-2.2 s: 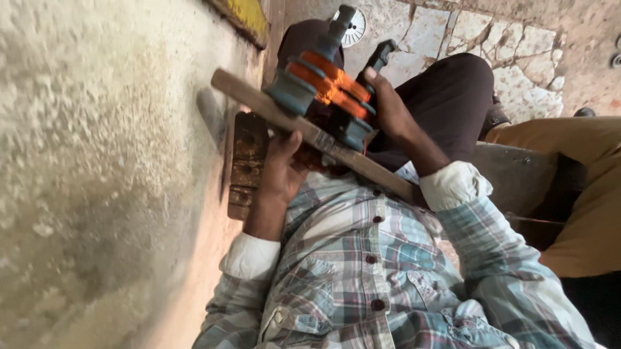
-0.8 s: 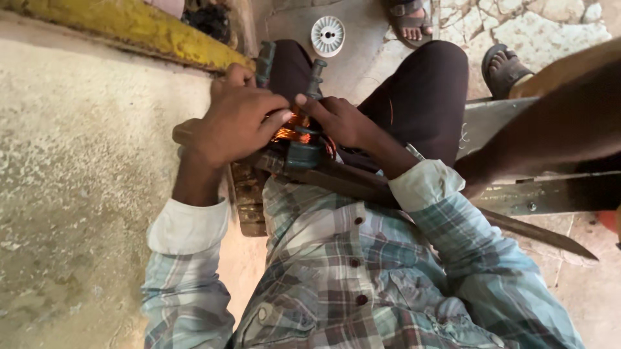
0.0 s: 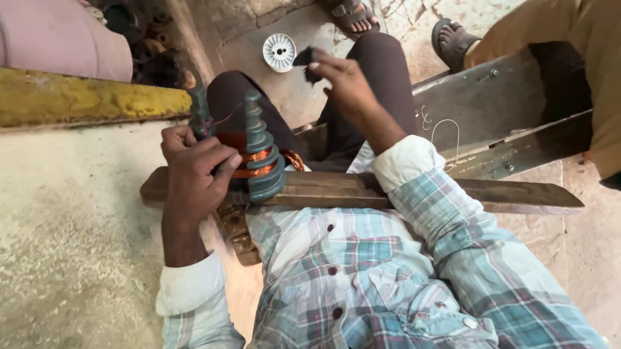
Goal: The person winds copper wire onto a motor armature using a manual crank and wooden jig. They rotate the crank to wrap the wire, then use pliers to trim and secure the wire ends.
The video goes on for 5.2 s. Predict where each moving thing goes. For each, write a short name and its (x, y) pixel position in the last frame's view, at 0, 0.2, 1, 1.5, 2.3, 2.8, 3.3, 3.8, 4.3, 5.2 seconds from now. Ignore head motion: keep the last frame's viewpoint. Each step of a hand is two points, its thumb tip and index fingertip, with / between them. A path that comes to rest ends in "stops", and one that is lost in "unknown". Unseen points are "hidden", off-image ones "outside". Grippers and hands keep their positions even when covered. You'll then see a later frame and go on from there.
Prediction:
wooden winding jig with stepped cones and copper coils: (272, 184) (272, 184) (274, 186) (276, 185) (271, 185) (258, 194) (258, 193) (249, 190) (249, 190) (256, 190)
small dark blue cloth: (309, 63) (368, 50) (483, 110) stops
short white tie wire: (425, 116) (427, 118) (432, 125) (441, 133) (378, 104) (247, 184) (242, 176) (231, 160) hidden hidden
right hand: (314, 67)/(310, 54) (377, 58)/(376, 46) (437, 125)/(439, 124) (445, 130)/(447, 139) (391, 119)/(401, 119) (263, 184)/(272, 189) (253, 179)/(271, 184) (247, 176)/(248, 164) (249, 176)/(247, 166) (252, 157)/(244, 146)

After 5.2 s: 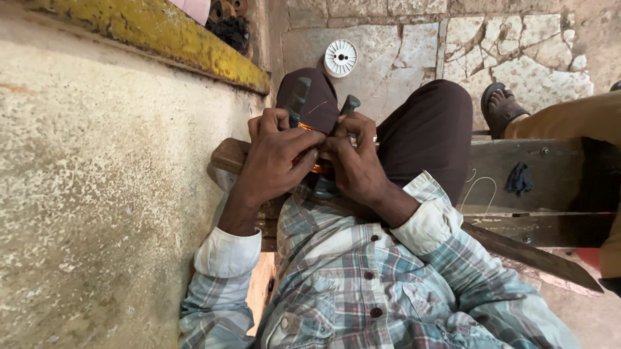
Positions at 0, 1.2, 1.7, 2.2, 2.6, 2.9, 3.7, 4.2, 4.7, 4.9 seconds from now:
left hand: (315, 155)/(320, 140) (319, 162)/(311, 151) stops
right hand: (324, 152)/(326, 141) (325, 164)/(322, 146) (320, 160)/(317, 139) (315, 164)/(312, 145) (318, 159)/(317, 136) (317, 162)/(315, 143) (317, 163)/(316, 144) (330, 167)/(323, 149) (325, 165)/(320, 140) (318, 170)/(316, 141)

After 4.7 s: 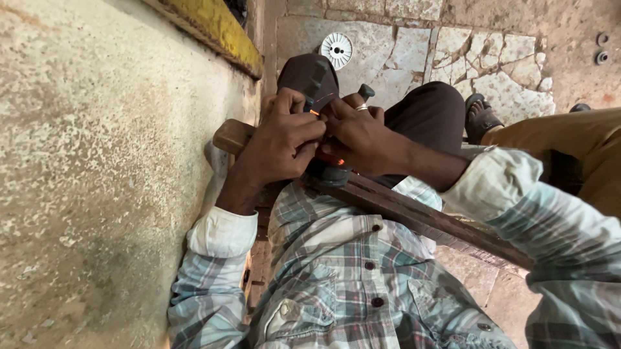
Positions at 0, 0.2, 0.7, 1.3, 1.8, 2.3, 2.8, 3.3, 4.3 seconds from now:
wooden winding jig with stepped cones and copper coils: (332, 176) (331, 178) (325, 174) (319, 177) (320, 177) (318, 177) (321, 178) (323, 179) (334, 180)
left hand: (314, 145)/(315, 138) (314, 146)/(315, 139) (316, 145)/(312, 141) (317, 149)/(313, 136) (314, 154)/(314, 136) (312, 154)/(314, 138) (313, 155)/(310, 144) (313, 153)/(314, 143) (297, 153)/(309, 145)
right hand: (327, 156)/(323, 130) (321, 160)/(321, 131) (324, 155)/(321, 130) (321, 154)/(317, 137) (324, 156)/(328, 134) (325, 154)/(330, 139) (328, 155)/(328, 141) (327, 153)/(328, 140) (460, 123)/(468, 111)

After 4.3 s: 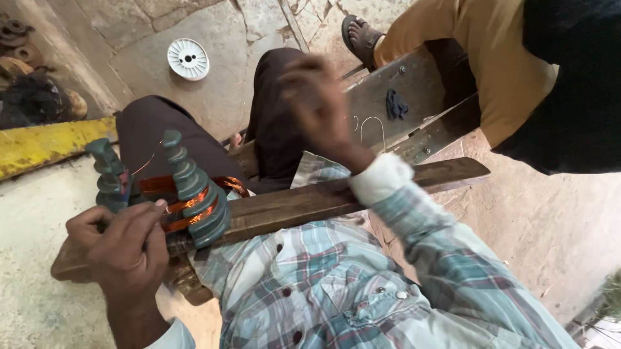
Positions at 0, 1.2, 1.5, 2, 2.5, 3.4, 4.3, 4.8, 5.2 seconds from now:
wooden winding jig with stepped cones and copper coils: (215, 219) (216, 218) (216, 218) (215, 219) (201, 225) (197, 224) (192, 214) (183, 218) (179, 213)
short white tie wire: hidden (361, 124) (346, 117) (361, 129) (219, 199) (176, 208) (180, 231) hidden hidden
left hand: (156, 223)/(161, 208) (165, 217)/(169, 204) (164, 219)/(169, 204) (165, 218)/(170, 204) (149, 210)/(151, 191) (174, 219)/(172, 208) (171, 221)/(174, 211) (163, 229)/(153, 223) (162, 231)/(155, 222)
right hand: (293, 91)/(289, 78) (357, 112)/(361, 106) (347, 118)/(343, 109) (365, 107)/(363, 110) (231, 197)/(225, 189) (182, 212)/(183, 204) (189, 247)/(176, 244) (187, 235)/(185, 233) (186, 236)/(186, 228)

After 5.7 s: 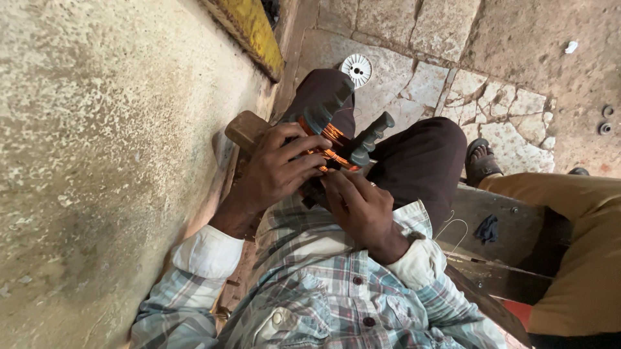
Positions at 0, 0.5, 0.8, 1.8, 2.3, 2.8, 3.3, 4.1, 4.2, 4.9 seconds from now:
wooden winding jig with stepped cones and copper coils: (332, 167) (335, 172) (329, 174) (329, 172) (322, 181) (319, 184) (319, 186) (318, 182) stops
left hand: (320, 172)/(321, 158) (315, 172)/(323, 164) (316, 171)/(325, 164) (311, 170)/(325, 167) (314, 168)/(326, 163) (315, 167)/(323, 161) (318, 166)/(323, 157) (308, 179)/(318, 163) stops
right hand: (325, 182)/(330, 172) (317, 195)/(314, 184) (334, 178)/(337, 168) (320, 180)/(322, 185) (328, 179)/(331, 168) (320, 180)/(327, 174) (323, 181)/(330, 174) (320, 183)/(333, 177) (323, 182)/(332, 175) (323, 179)/(328, 171)

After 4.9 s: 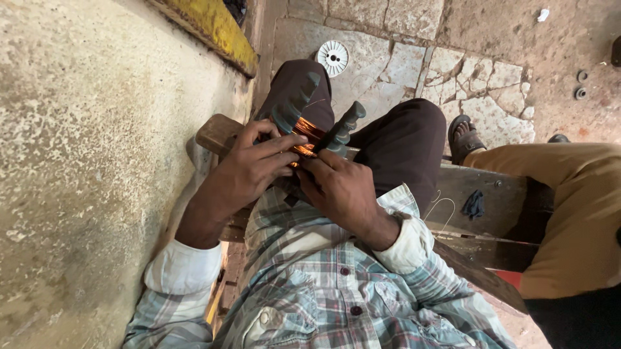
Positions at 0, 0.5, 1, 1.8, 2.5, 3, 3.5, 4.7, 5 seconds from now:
wooden winding jig with stepped cones and copper coils: (297, 176) (295, 177) (295, 175) (293, 181) (290, 181) (297, 180) (303, 184) (316, 186) (319, 187)
left hand: (290, 177)/(300, 155) (290, 173)/(298, 156) (285, 171)/(297, 156) (287, 168)/(298, 158) (285, 165)/(294, 162) (289, 166)/(289, 163) (288, 171)/(288, 163) (277, 171)/(279, 164) (283, 168)/(286, 163)
right hand: (302, 175)/(306, 166) (297, 176)/(305, 170) (296, 175)/(305, 169) (301, 184)/(305, 171) (299, 179)/(305, 174) (308, 183)/(306, 163) (312, 181)/(309, 160) (408, 213)/(418, 211) (406, 201)/(414, 209)

